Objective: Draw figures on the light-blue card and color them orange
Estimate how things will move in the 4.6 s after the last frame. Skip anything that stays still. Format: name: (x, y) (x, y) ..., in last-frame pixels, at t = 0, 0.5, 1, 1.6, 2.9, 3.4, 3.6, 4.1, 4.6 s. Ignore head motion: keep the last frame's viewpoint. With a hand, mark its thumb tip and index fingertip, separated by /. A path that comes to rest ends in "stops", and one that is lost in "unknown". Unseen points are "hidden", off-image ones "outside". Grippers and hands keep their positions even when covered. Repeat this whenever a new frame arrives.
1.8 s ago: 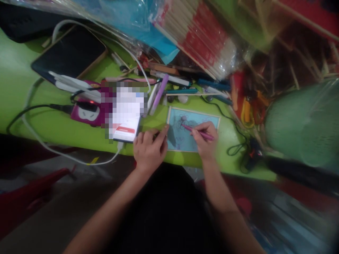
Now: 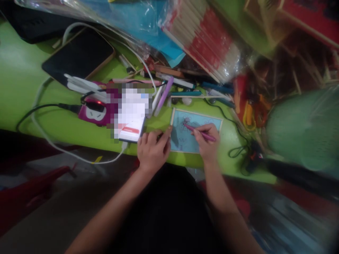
magenta marker: (201, 133) (202, 135) (202, 134) (216, 136) (233, 166) (226, 150) (220, 145) (203, 134) (191, 122)
left hand: (167, 138)/(171, 127) (166, 138)/(171, 127) (166, 138)/(171, 127) (166, 138)/(170, 127) (172, 102)/(177, 99) (180, 108)/(182, 107) (179, 113)/(177, 117) (179, 114)/(174, 116) (183, 114)/(177, 115)
right hand: (194, 130)/(197, 131) (196, 132)/(199, 132) (196, 131)/(198, 131) (207, 133)/(207, 131) (236, 168)/(224, 158) (230, 152)/(219, 145) (233, 145)/(219, 141) (214, 131)/(202, 130) (207, 122)/(201, 125)

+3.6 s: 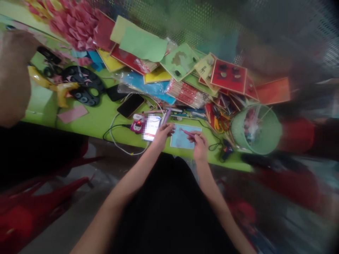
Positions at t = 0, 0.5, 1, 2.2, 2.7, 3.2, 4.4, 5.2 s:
magenta marker: (191, 135) (184, 132) (180, 129) (185, 117) hidden hidden hidden hidden
orange marker: hidden hidden hidden hidden hidden (173, 107) (208, 123) (191, 129)
left hand: (174, 125)/(174, 127) (174, 125)/(172, 126) (175, 125)/(173, 126) (173, 123)/(169, 122) (169, 131)/(168, 130) (167, 131)/(166, 130) (171, 136)/(170, 141) (174, 143)/(175, 141)
right hand: (195, 135)/(191, 134) (187, 130)/(183, 130) (187, 128)/(185, 129) (187, 116)/(187, 116) (175, 107)/(175, 109) (178, 108)/(177, 107) (210, 121)/(211, 124) (190, 129)/(189, 127)

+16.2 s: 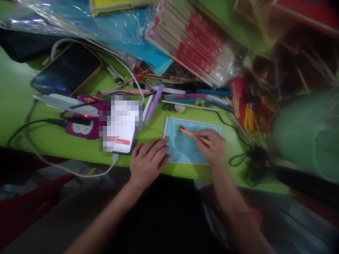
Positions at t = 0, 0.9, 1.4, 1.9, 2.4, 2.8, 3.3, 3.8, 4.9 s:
orange marker: (196, 136) (200, 135) (203, 137) (197, 139) (193, 140) (193, 139) (194, 139) (197, 139) (195, 143)
right hand: (194, 137)/(192, 134) (198, 135)/(196, 133) (200, 136)/(199, 134) (194, 139)/(192, 137) (190, 140)/(188, 138) (190, 139)/(189, 137) (193, 138)/(191, 137) (194, 139)/(192, 137) (193, 142)/(190, 141)

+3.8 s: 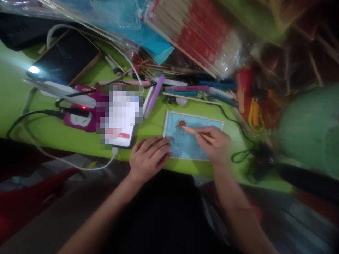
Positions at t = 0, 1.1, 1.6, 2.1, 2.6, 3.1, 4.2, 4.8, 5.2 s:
orange marker: (199, 134) (197, 138) (197, 138) (196, 138) (196, 140) (196, 140) (192, 136) stops
right hand: (196, 133)/(194, 132) (194, 136)/(191, 136) (193, 137)/(191, 138) (193, 137)/(192, 137) (192, 139)/(191, 140) (192, 139)/(191, 140) (190, 137)/(189, 135) stops

